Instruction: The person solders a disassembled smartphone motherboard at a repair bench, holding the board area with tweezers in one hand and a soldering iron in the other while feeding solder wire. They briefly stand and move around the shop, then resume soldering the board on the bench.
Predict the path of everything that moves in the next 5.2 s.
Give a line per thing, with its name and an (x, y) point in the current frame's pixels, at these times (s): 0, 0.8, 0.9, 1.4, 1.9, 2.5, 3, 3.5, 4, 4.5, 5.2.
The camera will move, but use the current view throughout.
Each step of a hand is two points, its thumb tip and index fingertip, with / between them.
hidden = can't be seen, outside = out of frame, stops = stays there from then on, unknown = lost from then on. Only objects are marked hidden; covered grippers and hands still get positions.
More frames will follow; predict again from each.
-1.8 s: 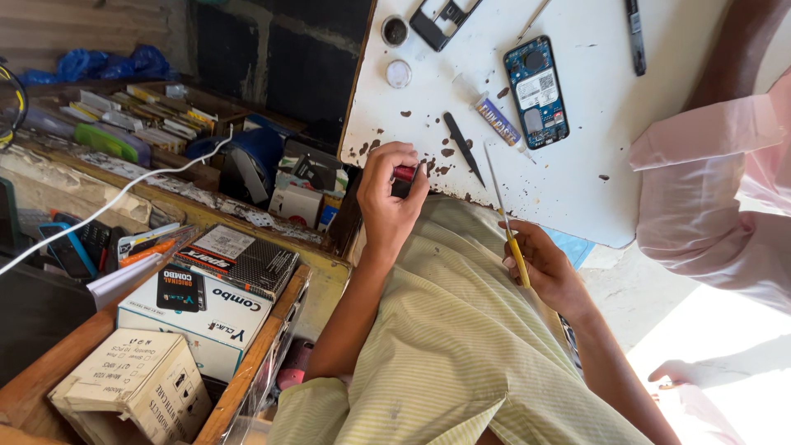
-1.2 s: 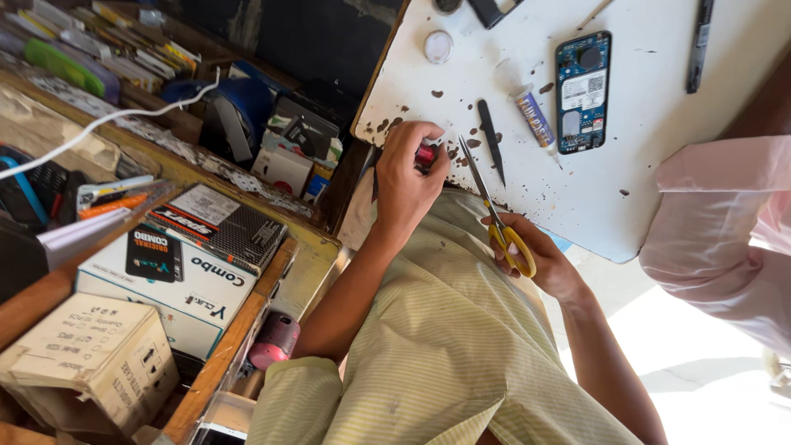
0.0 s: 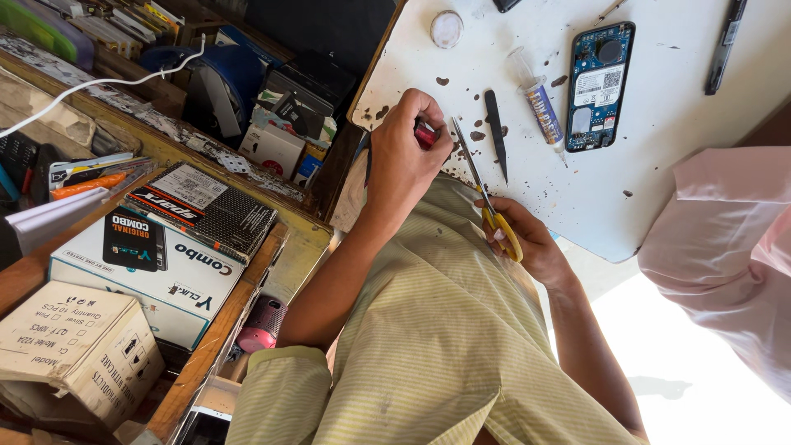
red wire spool: (424, 133) (426, 133) (426, 133) (426, 133) (413, 132) (578, 24) (601, 9) outside stops
yellow-handled scissors: (486, 201) (487, 201) (487, 201) (486, 201) (488, 205) (625, 141) (637, 119) stops
thin metal scraping tool: (612, 9) (612, 9) (612, 9) (612, 9) (612, 9) (612, 9) (612, 9) (612, 9) (612, 9) outside (612, 155)
left hand: (447, 130)/(432, 116) (447, 131)/(433, 117) (447, 132)/(434, 117) (446, 132)/(434, 117) (440, 125)/(427, 112) (628, 29)/outside (637, 30)/outside (445, 120)/(445, 108) (448, 122)/(446, 109) (440, 110)/(439, 100) (534, 176)/(539, 138)
right hand: (493, 229)/(476, 205) (493, 227)/(476, 205) (493, 228)/(476, 205) (492, 228)/(477, 205) (496, 234)/(482, 210) (605, 177)/(638, 161) (610, 166)/(635, 143) (488, 142)/(490, 130) (628, 92)/(626, 81) outside (623, 158)/(656, 157)

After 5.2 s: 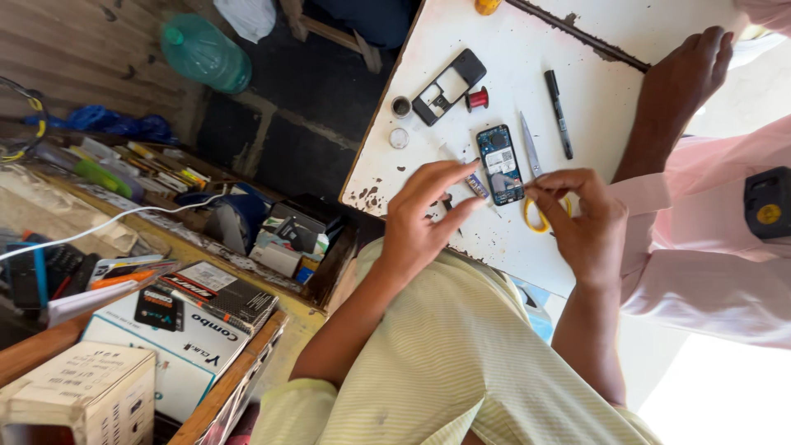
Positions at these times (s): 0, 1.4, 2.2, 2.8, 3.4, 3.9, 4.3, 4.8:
thin metal scraping tool: (524, 187) (536, 249) (540, 260) (537, 260) (535, 256) (535, 243) (533, 132) (531, 6)
left hand: (474, 201)/(468, 171) (511, 265)/(512, 257) (521, 273)/(518, 269) (520, 273)/(517, 264) (515, 268)/(512, 260) (513, 255)/(512, 246) (498, 197)/(487, 177) (385, 189)/(387, 184)
right hand: (532, 187)/(548, 180) (550, 253)/(573, 230) (567, 262)/(595, 238) (566, 258)/(596, 234) (565, 252)/(595, 232) (558, 242)/(580, 221) (529, 141)/(535, 131) outside

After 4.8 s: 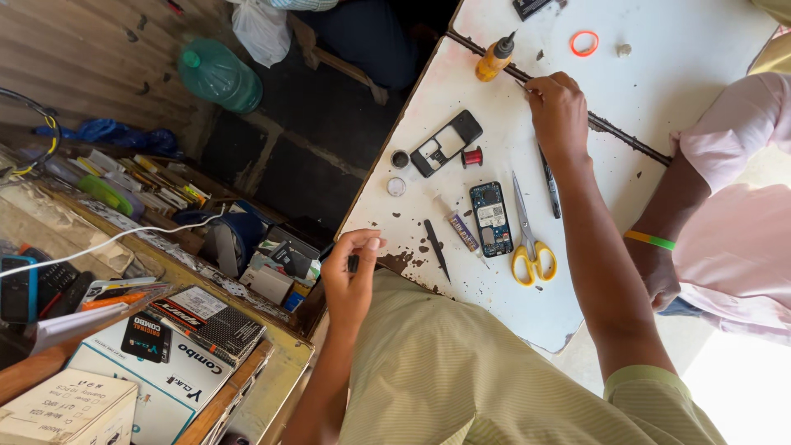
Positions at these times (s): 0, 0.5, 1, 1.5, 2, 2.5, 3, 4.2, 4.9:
green-handled soldering iron: hidden hidden hidden hidden hidden outside outside (498, 316) (482, 231)
left hand: (375, 240)/(378, 235) (303, 257)/(308, 251) (272, 281)/(280, 275) (252, 281)/(263, 278) (226, 277)/(237, 274) (25, 288)/(44, 278) (40, 292)/(68, 278) (373, 264)/(369, 259) (392, 248)/(389, 241)
right hand: (519, 73)/(518, 62) (519, 215)/(524, 210) (469, 163)/(434, 223) (165, 300)/(151, 307) outside unknown

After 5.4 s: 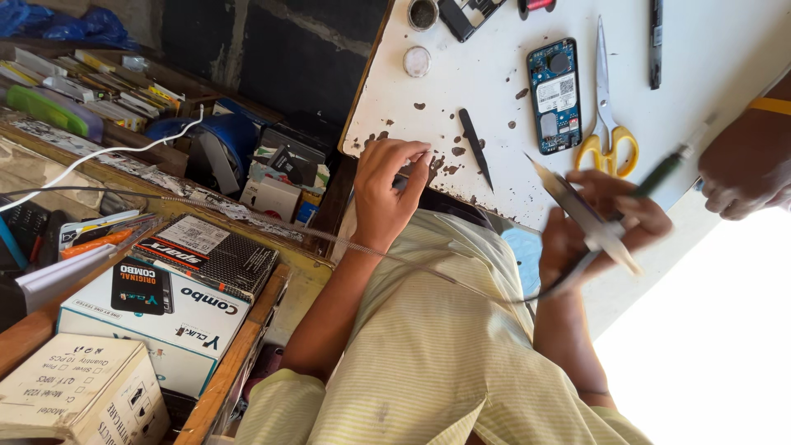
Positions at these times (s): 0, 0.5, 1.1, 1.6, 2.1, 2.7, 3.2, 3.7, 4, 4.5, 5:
green-handled soldering iron: (660, 174) (633, 186) (622, 215) (585, 188) (588, 187) (590, 180) (597, 137) (616, 98) (611, 86) stops
flux paste syringe: (586, 219) (601, 236) (597, 265) (571, 236) (573, 231) (577, 224) (583, 185) (576, 141) (572, 132) stops
black tweezers: (475, 147) (475, 147) (507, 138) (406, 159) (405, 162) (407, 162) stops
left hand: (427, 154)/(426, 144) (467, 154)/(461, 140) (497, 178)/(482, 135) (426, 157)/(416, 146) (426, 158)/(415, 146) (429, 159)/(418, 148) (431, 159)/(420, 150) stops
right hand: (573, 192)/(621, 199) (651, 302)/(615, 229) (633, 323)/(604, 252) (637, 303)/(579, 229) (645, 297)/(582, 230) (648, 286)/(586, 220) (702, 222)/(604, 184) (710, 150)/(620, 140) (703, 139)/(615, 128) stops

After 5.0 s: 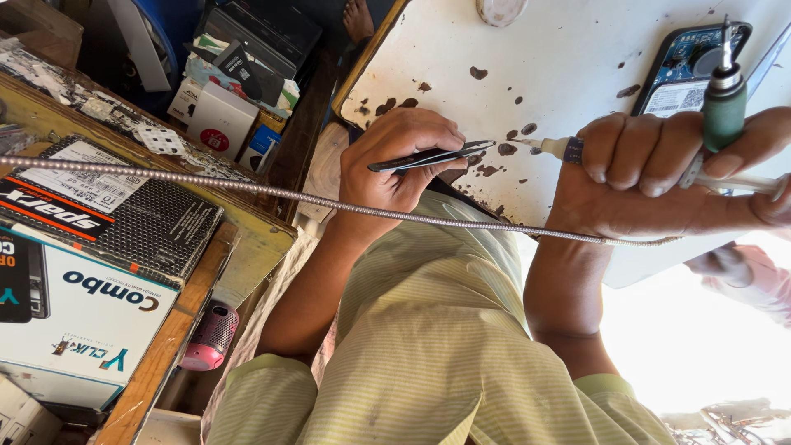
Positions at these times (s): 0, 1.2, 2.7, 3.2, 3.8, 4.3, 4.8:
green-handled soldering iron: (724, 112) (719, 116) (679, 210) (687, 207) (695, 206) stops
flux paste syringe: (655, 166) (649, 168) (608, 222) (612, 218) (617, 218) stops
right hand: outside/(707, 177) outside/(699, 182) (737, 312)/(662, 254) (746, 314)/(655, 251) (745, 315)/(653, 254) stops

